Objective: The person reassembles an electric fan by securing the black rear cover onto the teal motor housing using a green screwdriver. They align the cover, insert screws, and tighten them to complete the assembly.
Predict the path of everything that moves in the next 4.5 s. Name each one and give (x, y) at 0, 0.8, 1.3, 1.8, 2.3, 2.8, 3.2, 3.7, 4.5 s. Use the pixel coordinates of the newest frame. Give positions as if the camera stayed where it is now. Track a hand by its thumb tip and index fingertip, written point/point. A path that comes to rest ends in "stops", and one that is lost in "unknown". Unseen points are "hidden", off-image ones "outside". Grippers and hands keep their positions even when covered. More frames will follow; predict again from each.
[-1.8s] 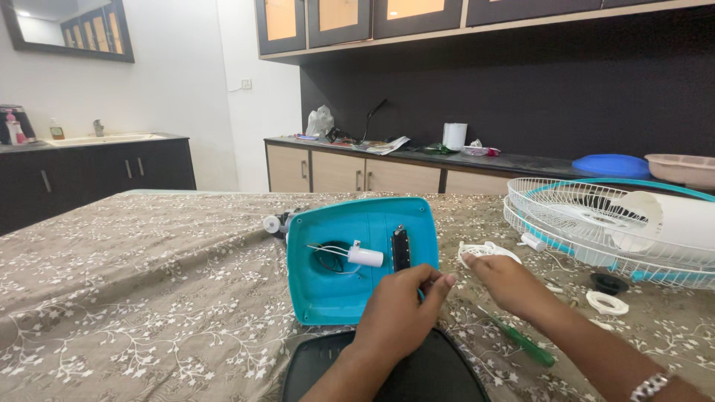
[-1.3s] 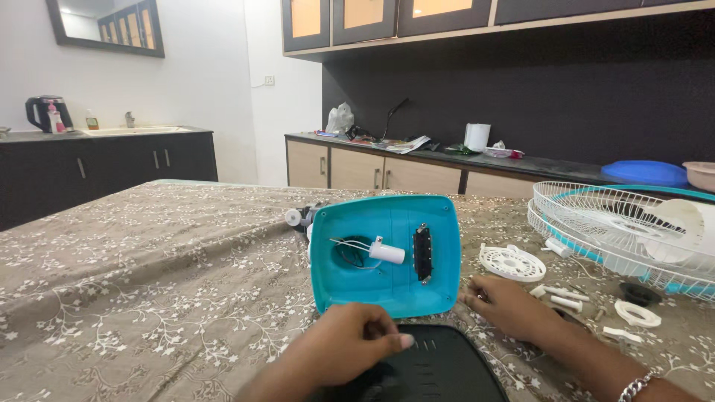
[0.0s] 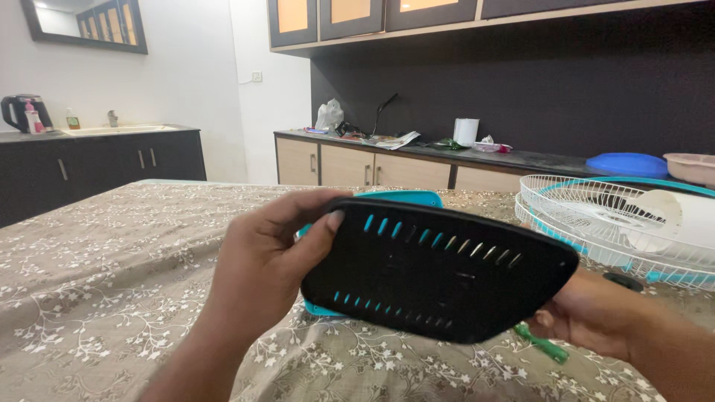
black vented plastic cover: (430, 269) (391, 259) (377, 257) (380, 259) (383, 262) (379, 262) (379, 257) (382, 259) (372, 262)
teal fan housing: (378, 229) (378, 229) (376, 240) (375, 249) (375, 257) (375, 258) (375, 259) (378, 258) (369, 260)
left hand: (334, 220)/(347, 200) (311, 267)/(310, 258) (304, 261)/(296, 250) (308, 263)/(302, 251) (313, 258)/(310, 252) (313, 257)/(304, 227) (312, 246)/(304, 216) (313, 236)/(309, 208) (308, 215)/(316, 202)
right hand: (507, 274)/(503, 288) (473, 263)/(472, 254) (457, 256)/(455, 252) (457, 254)/(457, 254) (454, 235)/(446, 241) (451, 223)/(444, 214) (449, 221)/(449, 203) (444, 225)/(442, 212) (432, 201)/(422, 210)

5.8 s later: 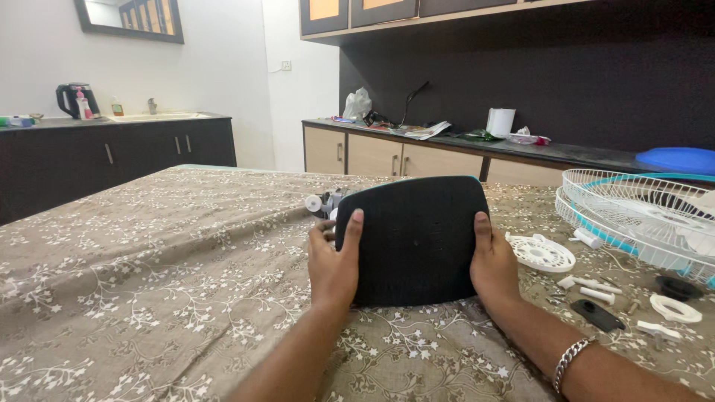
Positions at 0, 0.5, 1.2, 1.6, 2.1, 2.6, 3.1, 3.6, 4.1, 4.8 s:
black vented plastic cover: (413, 241) (407, 233) (396, 223) (389, 241) (397, 247) (410, 245) stops
left hand: (358, 218)/(334, 226) (385, 250)/(339, 243) (361, 246)/(329, 234) (313, 222)/(321, 224) (328, 219)/(322, 213) (356, 209)/(337, 196) (471, 195)/(454, 168) (471, 206)/(440, 191) (469, 204)/(452, 183) (458, 202)/(470, 177)
right hand: (481, 217)/(474, 234) (459, 242)/(456, 253) (447, 277)/(450, 256) (444, 290)/(445, 271) (450, 267)/(449, 247) (462, 263)/(473, 243) (462, 265)/(467, 243) (510, 256)/(514, 260) (506, 286)/(511, 289) (489, 191)/(484, 193)

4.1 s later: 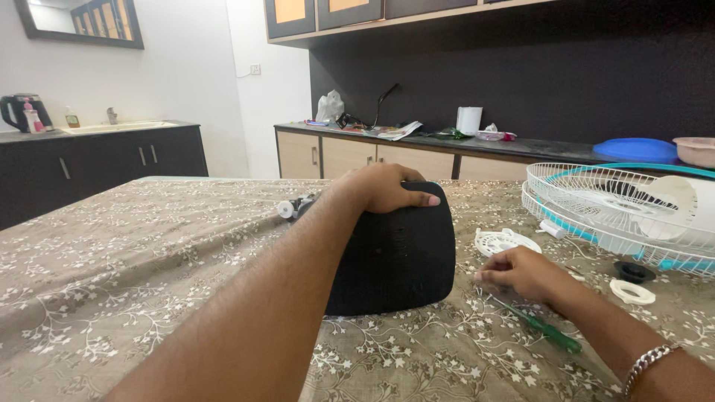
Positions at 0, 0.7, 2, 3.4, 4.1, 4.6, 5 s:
green screwdriver: (542, 325) (542, 325) (542, 325) (498, 178) (488, 187) (482, 194) (481, 193)
left hand: (436, 203)/(420, 182) (425, 201)/(437, 176) (427, 207)/(443, 189) (442, 203)/(441, 191) (438, 204)/(432, 188) (440, 205)/(434, 192) (439, 202)/(441, 190)
right hand: (478, 280)/(483, 283) (454, 188)/(451, 190) (486, 261)/(507, 267) (494, 172)/(503, 165) (480, 187)/(492, 173) (468, 196)/(480, 182) (472, 192)/(482, 180)

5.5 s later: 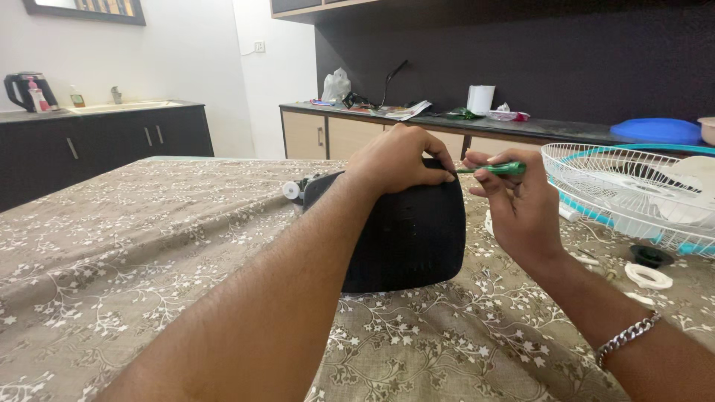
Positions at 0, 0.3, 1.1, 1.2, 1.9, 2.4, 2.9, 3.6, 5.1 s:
green screwdriver: (495, 169) (489, 170) (469, 171) (460, 172) (463, 169) (467, 172) (480, 171) stops
right hand: (482, 172)/(493, 159) (473, 178)/(491, 153) (465, 185)/(466, 149) (460, 180)/(459, 150) (464, 183)/(461, 153) (462, 183)/(461, 155) (479, 181)/(476, 152) (466, 180)/(470, 145) (476, 184)/(482, 145)

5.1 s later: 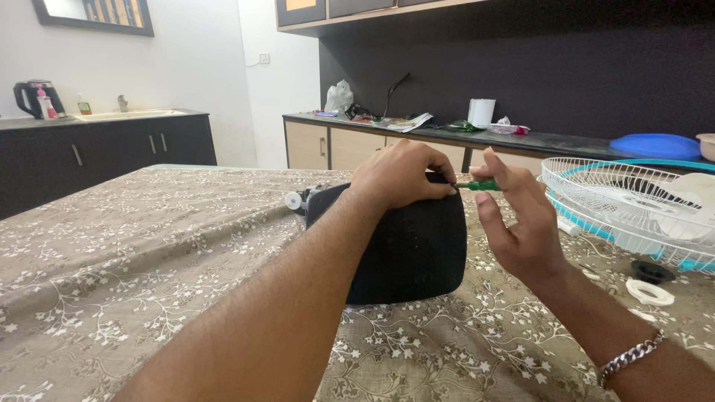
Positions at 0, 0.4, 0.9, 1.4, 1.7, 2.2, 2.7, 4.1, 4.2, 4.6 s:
green screwdriver: (481, 185) (470, 182) (476, 189) (495, 180) (486, 185) (482, 183) (483, 183) (513, 262) (510, 265) (507, 281)
left hand: (449, 195)/(450, 181) (454, 196)/(452, 181) (451, 195)/(449, 184) (453, 195)/(451, 182) (456, 197)/(451, 184) (456, 196)/(452, 187) (450, 196)/(448, 185) (458, 198)/(455, 181) (460, 195)/(455, 179) (476, 189)/(456, 180)
right hand: (477, 199)/(483, 161) (471, 192)/(469, 174) (473, 197)/(472, 174) (471, 186)/(496, 169) (462, 195)/(478, 164) (466, 192)/(471, 175) (476, 197)/(474, 159) (502, 293)/(503, 284) (504, 297)/(505, 292) (501, 298)/(504, 293)

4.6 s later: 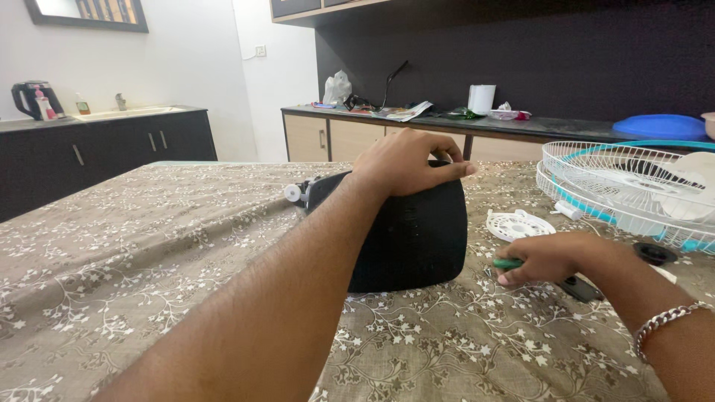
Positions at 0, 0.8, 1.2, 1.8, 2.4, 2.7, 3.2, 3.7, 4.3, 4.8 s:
black vented plastic cover: (394, 228) (389, 226) (390, 224) (386, 186) (375, 192) stops
green screwdriver: (507, 265) (475, 235) (502, 201) (473, 237) (496, 229) (490, 243) (483, 242) (478, 251) (482, 246) (480, 241)
small silver screw: hidden (451, 170) (456, 177) (454, 153) (438, 140) (436, 140) (439, 142) (434, 138) stops
small silver screw: hidden hidden hidden hidden (458, 220) (449, 240) (448, 241) (446, 237) stops
left hand: (473, 172)/(453, 165) (328, 198)/(278, 196) (343, 234)/(331, 240) (358, 211)/(348, 223) (418, 226)/(400, 223) (418, 223)/(416, 218) (420, 227)/(423, 224) stops
right hand: (501, 282)/(505, 277) (466, 255)/(470, 256) (482, 210)/(486, 217) (442, 215)/(444, 240) (474, 219)/(462, 223) (464, 243)/(455, 242) (457, 240)/(451, 242) (451, 245)/(448, 228) (450, 248)/(456, 237) (447, 248)/(458, 231)

